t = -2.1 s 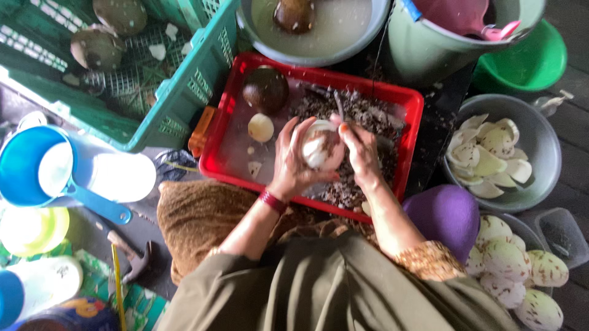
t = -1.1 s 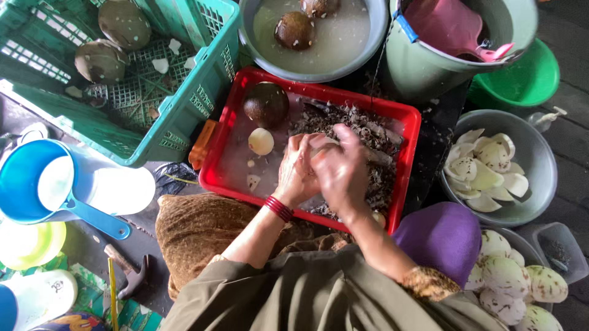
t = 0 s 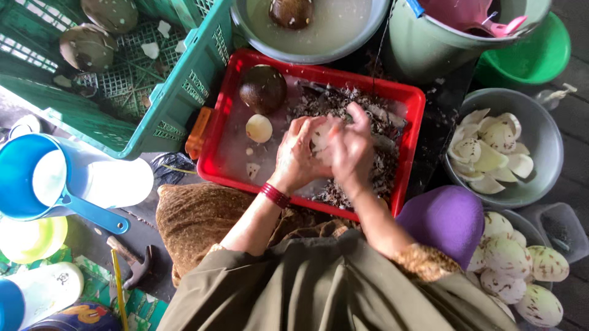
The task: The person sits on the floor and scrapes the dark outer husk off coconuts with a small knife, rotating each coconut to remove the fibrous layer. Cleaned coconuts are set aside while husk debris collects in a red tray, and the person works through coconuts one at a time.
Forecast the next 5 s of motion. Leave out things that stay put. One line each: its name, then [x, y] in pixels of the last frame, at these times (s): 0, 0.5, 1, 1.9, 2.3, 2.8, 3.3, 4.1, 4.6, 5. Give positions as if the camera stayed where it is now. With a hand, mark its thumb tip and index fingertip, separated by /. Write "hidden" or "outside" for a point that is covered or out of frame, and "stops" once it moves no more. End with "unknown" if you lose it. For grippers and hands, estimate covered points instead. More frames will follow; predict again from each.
small scraping knife: [341, 110] [337, 118] [354, 108] [350, 107] [350, 106] [329, 121] [340, 107] [341, 113] [329, 108] [323, 124]
left hand: [335, 170]/[322, 121] [333, 173]/[324, 124] [327, 185]/[308, 129] [325, 177]/[301, 123] [336, 175]/[316, 123] [334, 152]/[326, 120] [332, 173]/[325, 124] [331, 173]/[325, 122] [330, 171]/[319, 124] [336, 168]/[327, 123]
right hand: [335, 123]/[328, 118] [336, 120]/[336, 116] [358, 123]/[347, 119] [358, 124]/[346, 125] [351, 126]/[340, 123] [338, 130]/[336, 130] [337, 127]/[321, 124] [348, 122]/[339, 126] [333, 119]/[327, 114] [329, 125]/[330, 122]

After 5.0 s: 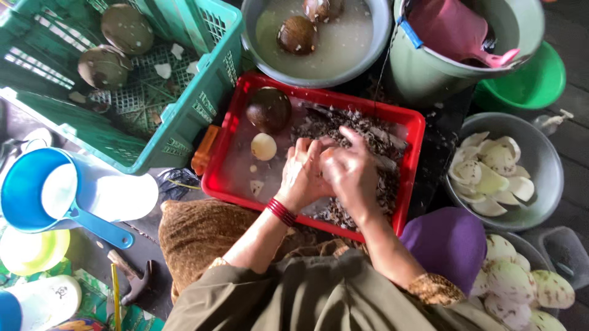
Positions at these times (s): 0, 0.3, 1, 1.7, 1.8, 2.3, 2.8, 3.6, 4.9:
small scraping knife: [327, 143] [339, 128] [304, 153] [325, 124] [326, 141] hidden hidden [304, 152] [302, 149]
left hand: [339, 186]/[330, 142] [327, 193]/[332, 145] [336, 175]/[333, 148] [330, 186]/[316, 142] [334, 187]/[320, 142] [340, 183]/[325, 147] [337, 176]/[325, 136] [337, 192]/[326, 142] [340, 181]/[340, 155]
right hand: [332, 145]/[333, 141] [347, 134]/[339, 143] [319, 167]/[321, 146] [327, 143]/[320, 143] [327, 143]/[326, 149] [326, 156]/[338, 137] [325, 169]/[327, 160] [322, 160]/[320, 145] [322, 157]/[322, 143]

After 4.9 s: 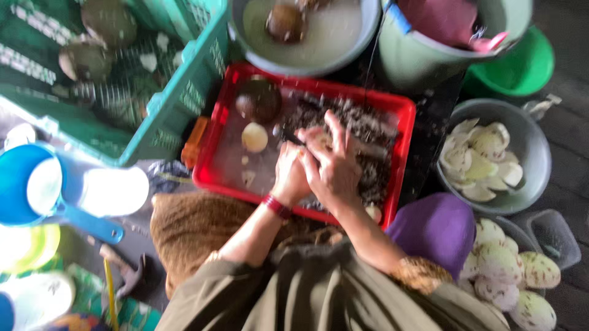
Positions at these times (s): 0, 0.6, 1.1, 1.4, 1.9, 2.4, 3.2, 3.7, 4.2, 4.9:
small scraping knife: [293, 139] [332, 113] [328, 117] [335, 117] [332, 117] [321, 128] [327, 120] [329, 111] [315, 127] [293, 151]
left hand: [332, 170]/[331, 144] [321, 186]/[328, 136] [334, 175]/[315, 129] [327, 182]/[302, 128] [329, 177]/[321, 129] [333, 176]/[318, 127] [335, 175]/[319, 127] [330, 177]/[318, 131] [337, 172]/[317, 125] [333, 166]/[317, 121]
right hand: [313, 146]/[313, 133] [336, 126]/[329, 123] [333, 135]/[327, 132] [341, 131]/[330, 127] [335, 135]/[327, 130] [330, 134]/[325, 124] [334, 134]/[323, 124] [332, 130]/[326, 123] [328, 134]/[327, 133] [310, 154]/[311, 136]

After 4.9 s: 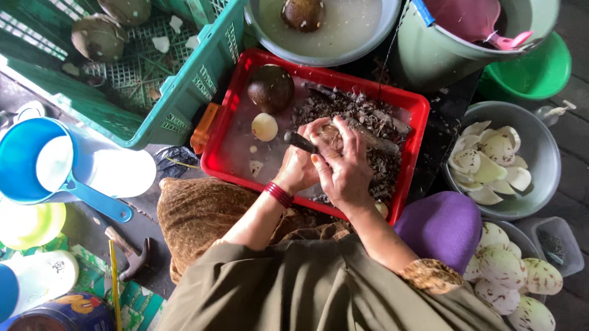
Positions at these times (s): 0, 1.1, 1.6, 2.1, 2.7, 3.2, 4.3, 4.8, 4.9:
small scraping knife: [303, 143] [340, 113] [346, 111] [314, 141] [321, 134] [327, 128] [326, 129] [351, 114] [333, 125]
left hand: [342, 161]/[329, 115] [332, 176]/[335, 122] [333, 174]/[328, 127] [341, 161]/[344, 130] [336, 176]/[333, 124] [342, 169]/[325, 126] [341, 159]/[328, 117] [337, 178]/[334, 124] [345, 157]/[330, 119]
right hand: [321, 147]/[322, 130] [349, 125]/[344, 120] [342, 126]/[337, 118] [329, 146]/[330, 136] [341, 139]/[357, 119] [333, 143]/[336, 127] [338, 133]/[341, 118] [345, 132]/[349, 125] [340, 134]/[341, 120]

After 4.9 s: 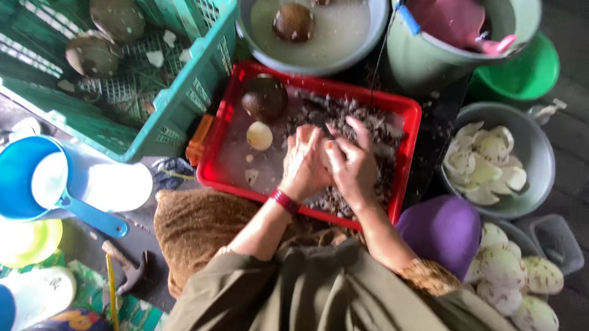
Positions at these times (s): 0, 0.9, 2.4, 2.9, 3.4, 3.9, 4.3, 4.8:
peeled white coconut: [323, 154] [322, 146] [322, 156] [319, 153] [279, 130] stops
small scraping knife: [327, 131] hidden [337, 117] [351, 146] hidden hidden hidden hidden
large knife with gray wrapped handle: [359, 114] [359, 114] [359, 114] [359, 114] [359, 120] [341, 137] [303, 134] [284, 145]
left hand: [340, 163]/[323, 126] [335, 174]/[321, 119] [328, 188]/[313, 136] [330, 181]/[302, 128] [239, 148]/[264, 116] [228, 134]/[266, 113] [247, 132]/[265, 114] [249, 135]/[268, 111]
right hand: [334, 141]/[335, 127] [331, 142]/[331, 146] [349, 136]/[340, 130] [355, 148]/[357, 146] [362, 146]/[362, 131] [358, 156]/[355, 155] [323, 184]/[325, 174] [311, 185]/[317, 168]

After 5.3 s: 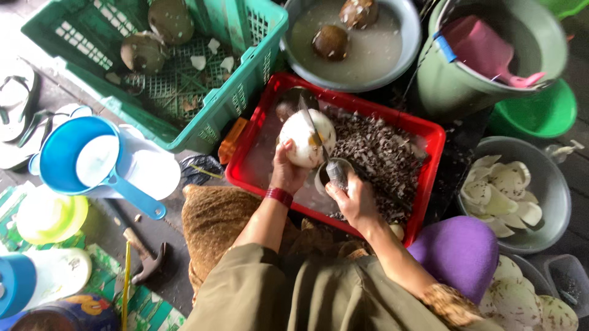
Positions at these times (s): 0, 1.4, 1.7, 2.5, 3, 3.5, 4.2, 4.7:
peeled white coconut: [307, 138] [308, 148] [304, 146] [328, 93] [340, 64] [338, 63] [361, 51] [351, 49]
large knife with gray wrapped handle: [319, 143] [317, 158] [316, 157] [358, 147] stops
left hand: [287, 135]/[303, 124] [281, 125]/[304, 122] [276, 129]/[302, 124] [319, 81]/[312, 71] [355, 80]/[353, 50] [358, 57]/[333, 43] [323, 46]/[320, 31] [356, 49]/[345, 16]
right hand: [328, 183]/[330, 167] [328, 196]/[327, 185] [332, 187]/[337, 173] [350, 118]/[363, 63] [350, 73]/[346, 21] [322, 83]/[340, 36] [385, 34]/[389, 4] [359, 43]/[361, 22]

